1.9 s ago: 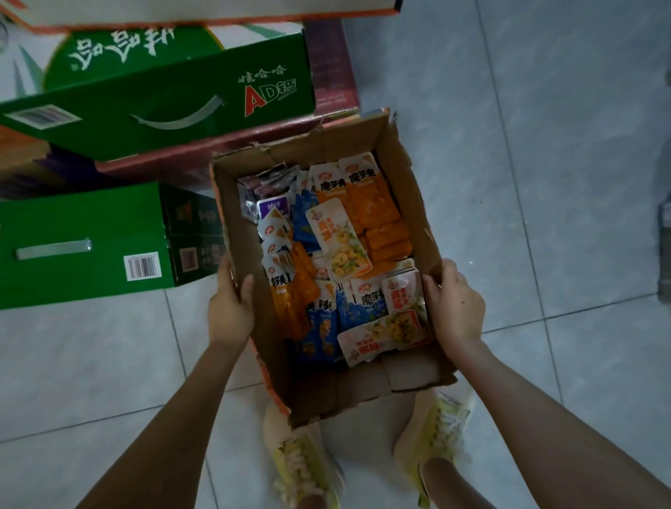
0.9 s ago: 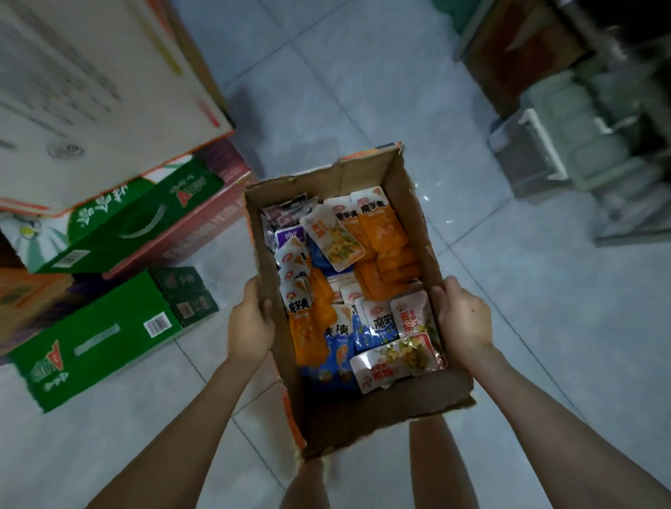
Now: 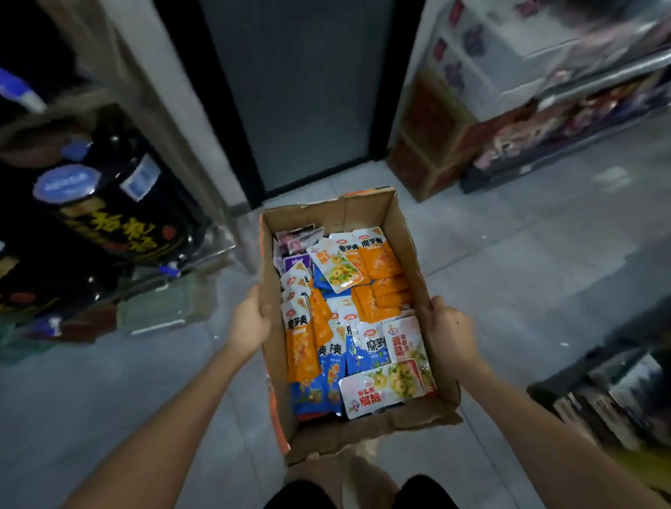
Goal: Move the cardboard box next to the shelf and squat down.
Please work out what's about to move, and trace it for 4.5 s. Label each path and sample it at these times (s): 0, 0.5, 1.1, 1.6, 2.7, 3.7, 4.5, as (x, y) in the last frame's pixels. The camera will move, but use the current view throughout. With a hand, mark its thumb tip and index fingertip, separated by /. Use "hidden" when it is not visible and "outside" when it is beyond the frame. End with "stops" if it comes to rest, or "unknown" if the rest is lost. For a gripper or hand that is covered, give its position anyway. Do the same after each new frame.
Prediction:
open cardboard box of snacks: (354, 323) (473, 215) (653, 172) outside outside outside outside
left hand: (265, 304)/(259, 283) (418, 156)/(423, 147) (608, 113)/(613, 109) outside outside outside outside
right hand: (425, 307)/(431, 317) (547, 245)/(547, 256) outside outside outside outside outside

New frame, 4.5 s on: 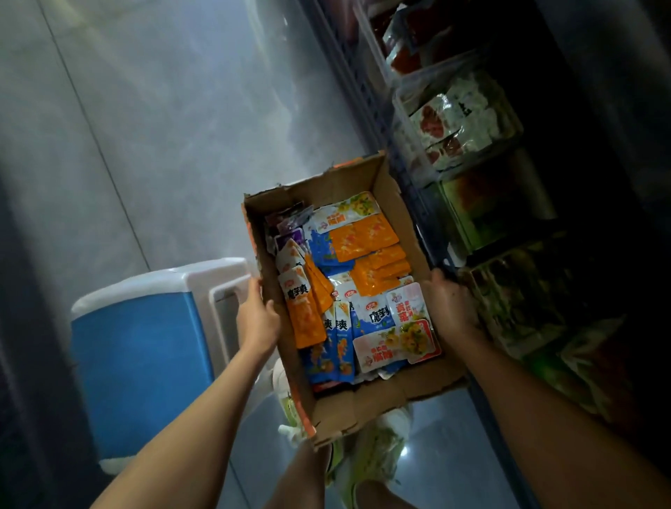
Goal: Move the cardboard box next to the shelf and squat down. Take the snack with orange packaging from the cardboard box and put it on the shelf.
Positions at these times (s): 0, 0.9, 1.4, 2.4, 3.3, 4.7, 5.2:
open cardboard box of snacks: (353, 297) (371, 312) (371, 312) (356, 305) (365, 298) stops
bunch of orange snack packets: (305, 299) (305, 299) (305, 299) (322, 309) (300, 312) (323, 296) (330, 297)
left hand: (268, 298)/(269, 280) (250, 358)/(239, 333) (303, 300)/(300, 291) (351, 210)/(355, 181) (327, 253)/(339, 254) (357, 262)/(362, 250) (368, 293)/(384, 268)
right hand: (433, 291)/(435, 287) (466, 408)/(462, 383) (460, 405)/(461, 386) (332, 306)/(347, 296) (307, 322)/(332, 315) (351, 320)/(355, 318) (371, 300)/(381, 292)

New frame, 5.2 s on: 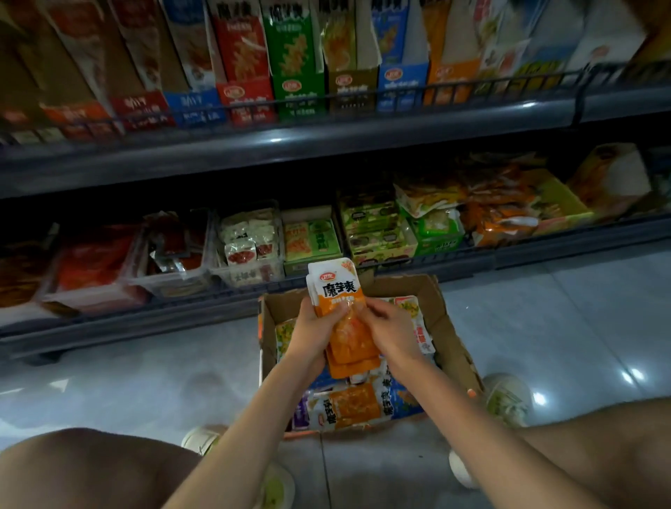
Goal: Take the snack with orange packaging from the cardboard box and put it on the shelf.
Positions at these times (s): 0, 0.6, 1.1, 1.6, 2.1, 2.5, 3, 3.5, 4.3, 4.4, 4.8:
bunch of orange snack packets: (344, 317) (395, 75) outside outside outside (450, 1) (442, 4) outside hidden hidden hidden
left hand: (349, 303)/(335, 293) (393, 98)/(362, 53) outside outside outside outside outside (401, 83)/(401, 78) (281, 341)/(279, 330) (275, 340)/(275, 328) (251, 334)/(260, 325)
right hand: (354, 299)/(351, 295) (401, 111)/(407, 78) outside (469, 4)/outside outside (436, 53)/(458, 42) (433, 32)/(449, 15) (434, 132)/(442, 119) (320, 329)/(334, 332) (318, 326)/(330, 326) (344, 325)/(343, 319)

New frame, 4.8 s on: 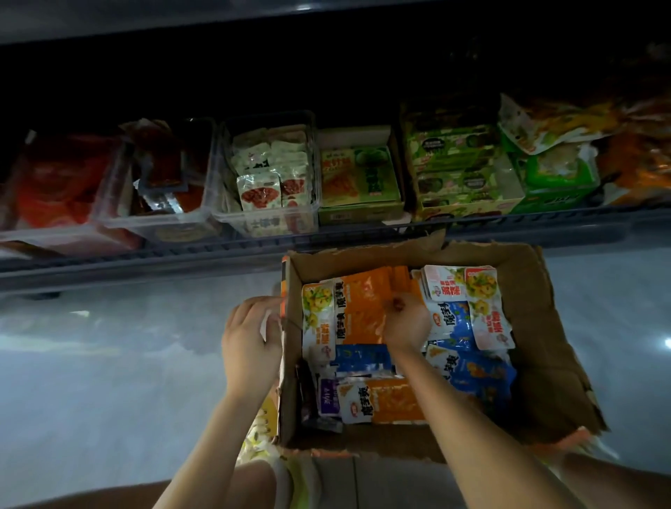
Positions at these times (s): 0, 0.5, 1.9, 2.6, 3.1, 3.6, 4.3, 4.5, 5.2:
bunch of orange snack packets: (362, 306) (408, 368) (384, 364) (359, 341) (312, 320) (306, 318) (317, 310) (310, 309) (348, 312)
left hand: (271, 314)/(283, 302) (392, 342)/(389, 330) (396, 382)/(380, 344) (370, 335)/(355, 319) (320, 314)/(301, 289) (312, 312)/(294, 286) (314, 292)/(300, 281) (307, 291)/(293, 279) (333, 284)/(328, 276)
right hand: (394, 301)/(392, 292) (430, 329)/(434, 314) (421, 323)/(426, 308) (380, 351)/(388, 336) (403, 286)/(405, 283) (441, 297)/(444, 286) (404, 296)/(401, 304) (394, 296)/(404, 297) (394, 327)/(409, 300)

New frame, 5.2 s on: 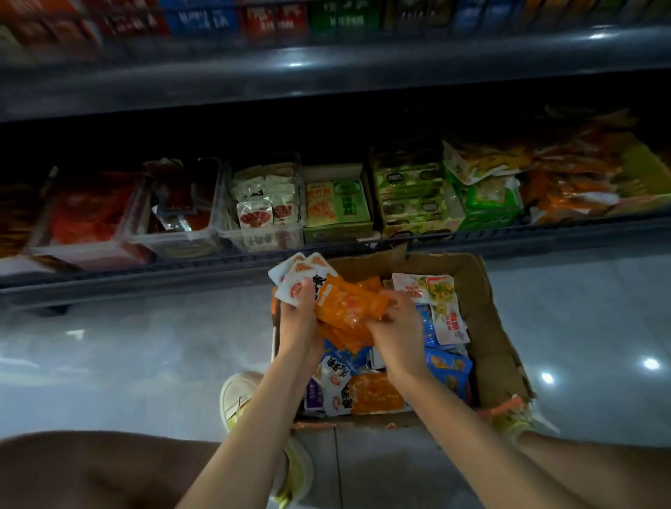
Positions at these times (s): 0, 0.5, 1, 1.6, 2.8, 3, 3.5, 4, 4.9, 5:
bunch of orange snack packets: (325, 302) (398, 258) (649, 2) outside outside outside outside outside stops
left hand: (313, 280)/(310, 276) (409, 216)/(410, 201) outside outside outside outside outside outside (318, 329)/(323, 326) (310, 321)/(312, 320)
right hand: (361, 312)/(372, 291) (401, 231)/(397, 197) outside outside outside outside outside outside (379, 309)/(389, 306) (370, 302)/(386, 306)

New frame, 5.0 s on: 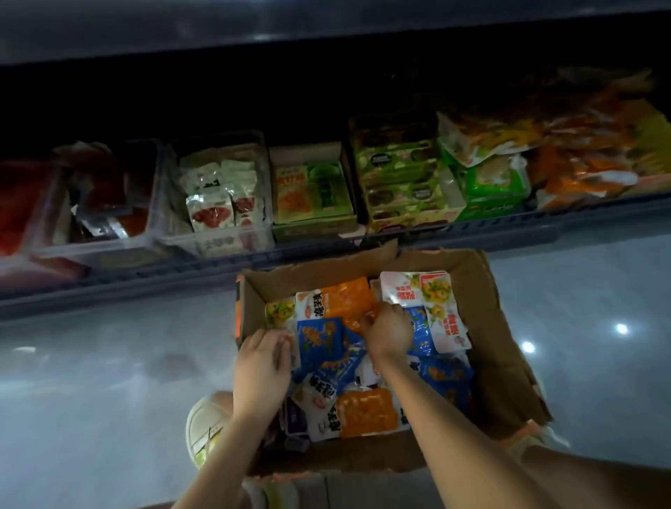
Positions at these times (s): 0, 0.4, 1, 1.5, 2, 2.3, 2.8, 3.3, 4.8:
bunch of orange snack packets: (338, 302) (351, 303) (339, 363) (287, 357) (308, 328) (468, 78) hidden outside outside
single orange snack packet: hidden hidden (365, 324) (353, 323) (444, 276) outside outside outside hidden
left hand: (284, 343)/(287, 339) (287, 346)/(292, 338) (327, 337)/(307, 329) (278, 349)/(266, 325) (294, 309)/(292, 288) (423, 40)/outside unknown
right hand: (357, 309)/(375, 311) (386, 304)/(378, 305) (356, 377)/(371, 358) (380, 323)/(375, 327) (476, 316)/(484, 270) outside outside outside outside

